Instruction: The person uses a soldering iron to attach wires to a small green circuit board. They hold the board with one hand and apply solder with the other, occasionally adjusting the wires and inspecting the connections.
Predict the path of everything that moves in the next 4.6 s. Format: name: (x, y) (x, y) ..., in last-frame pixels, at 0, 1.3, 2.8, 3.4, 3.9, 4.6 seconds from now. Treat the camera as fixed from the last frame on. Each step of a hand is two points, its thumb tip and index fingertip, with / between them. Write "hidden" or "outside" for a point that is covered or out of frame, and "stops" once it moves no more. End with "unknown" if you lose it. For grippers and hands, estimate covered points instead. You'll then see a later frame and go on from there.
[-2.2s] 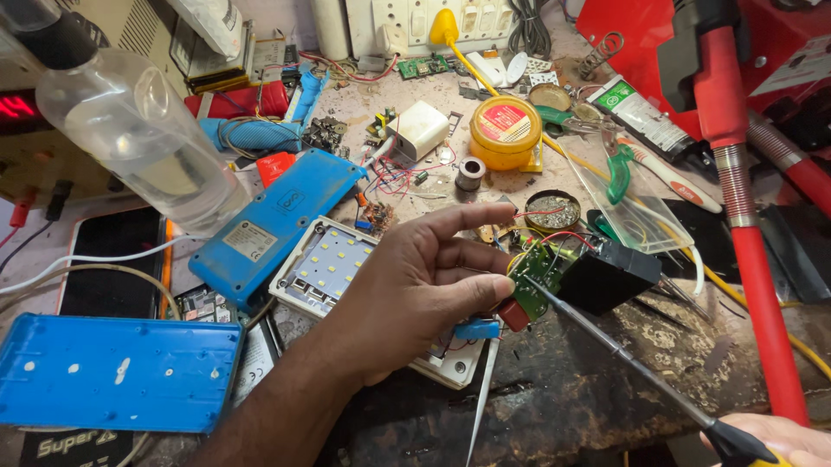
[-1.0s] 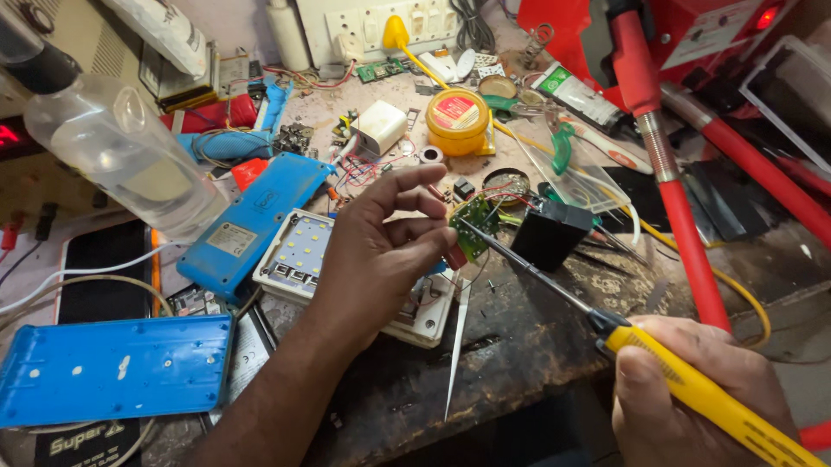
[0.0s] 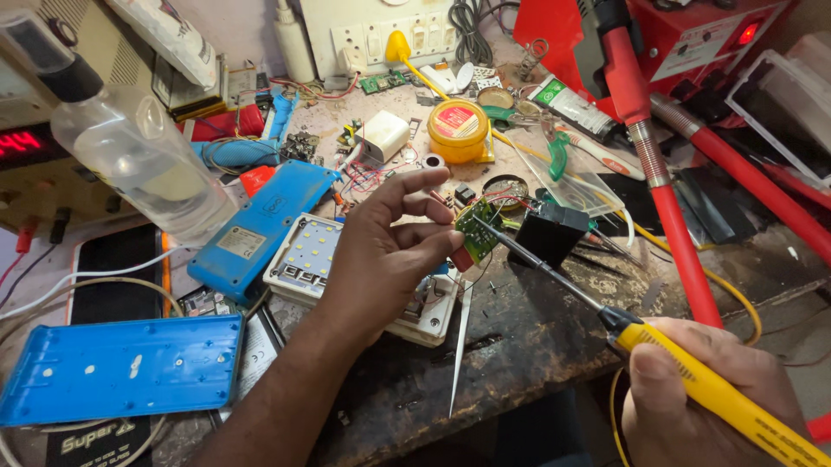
yellow soldering iron: (631, 333) (620, 336) (635, 342) (587, 195) (507, 160) (509, 161)
right hand: (642, 345)/(662, 335) (634, 354)/(664, 340) (655, 363)/(671, 335) (527, 236)/(553, 205) (479, 224)/(489, 173) (475, 229)/(492, 179)

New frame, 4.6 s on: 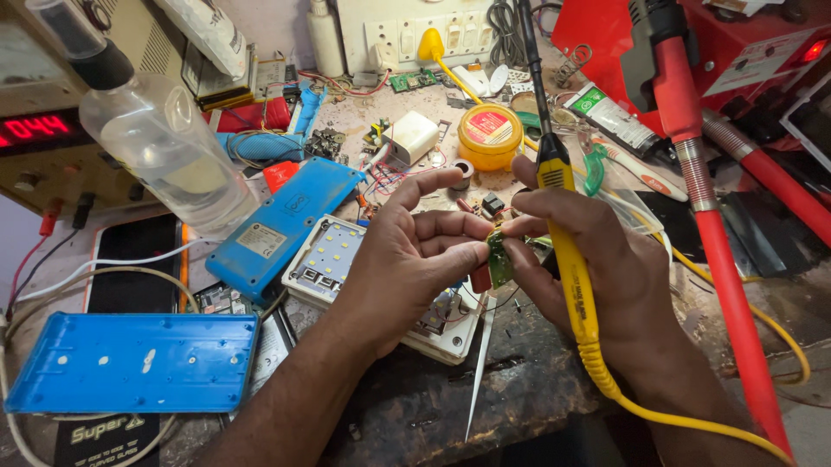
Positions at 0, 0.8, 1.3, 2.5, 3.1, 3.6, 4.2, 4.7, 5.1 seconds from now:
yellow soldering iron: (554, 179) (599, 216) (590, 231) (615, 236) (672, 227) (698, 216) (635, 191) (625, 182) (642, 197)
small green circuit board: (499, 259) (509, 248) (508, 250) (519, 254) (521, 256) (511, 273) (507, 226) (509, 218) (512, 232)
black rectangular battery: (603, 262) (603, 262) (603, 262) hidden (590, 256) (594, 252) (588, 250) stops
left hand: (483, 248)/(464, 179) (484, 252)/(473, 177) (505, 259)/(506, 231) (493, 275)/(507, 219) (490, 284)/(518, 266) (513, 308)/(494, 265) (501, 268)/(478, 174) (505, 257)/(496, 185) (498, 245)/(498, 215)
right hand: (509, 248)/(535, 198) (484, 289)/(570, 222) (482, 298)/(565, 245) (489, 298)/(581, 248) (576, 282)/(647, 242) (599, 269)/(673, 228) (545, 254)/(607, 203) (540, 245)/(597, 199) (545, 266)/(616, 219)

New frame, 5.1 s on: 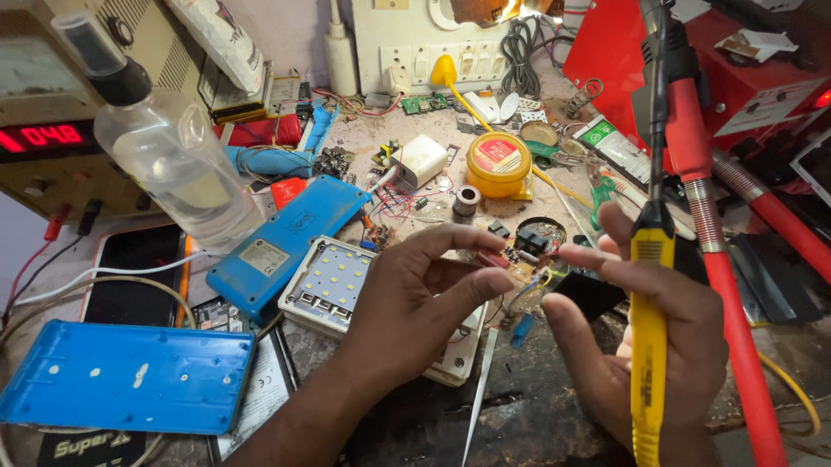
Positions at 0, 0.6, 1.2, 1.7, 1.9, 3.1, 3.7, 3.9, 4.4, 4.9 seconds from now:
yellow soldering iron: (652, 244) (632, 243) (616, 275) (613, 274) (603, 272) (617, 240) (637, 269) (748, 336) (741, 392) (717, 387)
small green circuit board: (517, 267) (527, 284) (530, 291) (522, 284) (522, 286) (522, 289) (521, 288) stops
left hand: (503, 280)/(503, 249) (519, 308)/(519, 265) (511, 280)/(526, 271) (506, 281)/(517, 271) (507, 283)/(517, 271) (504, 293)/(515, 283) (495, 267)/(507, 269) (488, 269)/(500, 254) (484, 292)/(505, 255) (491, 295)/(490, 277)
right hand: (549, 305)/(624, 264) (557, 291)/(605, 261) (506, 330)/(579, 293) (497, 334)/(569, 294) (507, 322)/(578, 285) (542, 285)/(593, 256) (580, 278)/(626, 219) (752, 384)/(783, 330) (781, 424)/(748, 415) (772, 404)/(709, 408)

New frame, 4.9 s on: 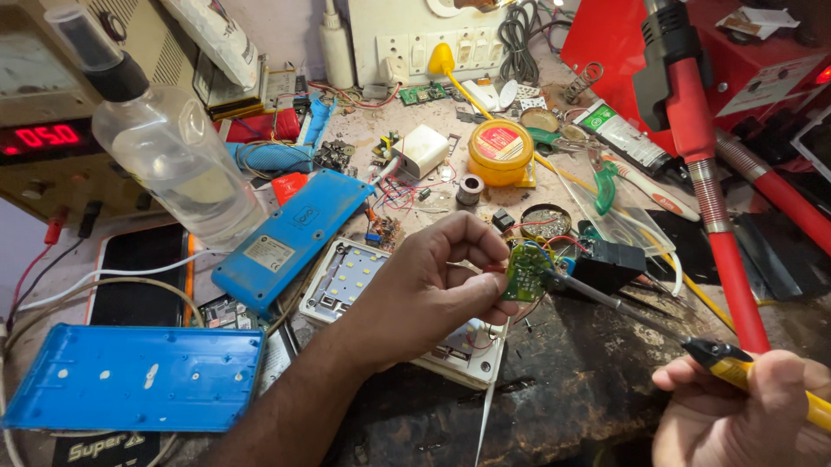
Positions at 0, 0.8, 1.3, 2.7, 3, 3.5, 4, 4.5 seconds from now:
yellow soldering iron: (727, 365) (783, 408) (696, 446) (677, 325) (801, 441) (784, 373) (767, 369) (740, 348)
small green circuit board: (526, 272) (528, 270) (528, 263) (507, 262) (505, 272) (511, 279) stops
left hand: (502, 282)/(500, 264) (504, 284)/(505, 265) (506, 258)/(518, 225) (508, 226)/(508, 217) (500, 239)/(509, 223) (492, 274)/(511, 236) (489, 278)/(512, 242) (485, 278)/(509, 242)
right hand: (784, 379)/(720, 386) (817, 420)/(767, 410) outside/(719, 442) (640, 377)/(666, 342) (794, 436)/(777, 400) outside/(813, 390) (820, 392)/(783, 383) (794, 354)/(745, 371)

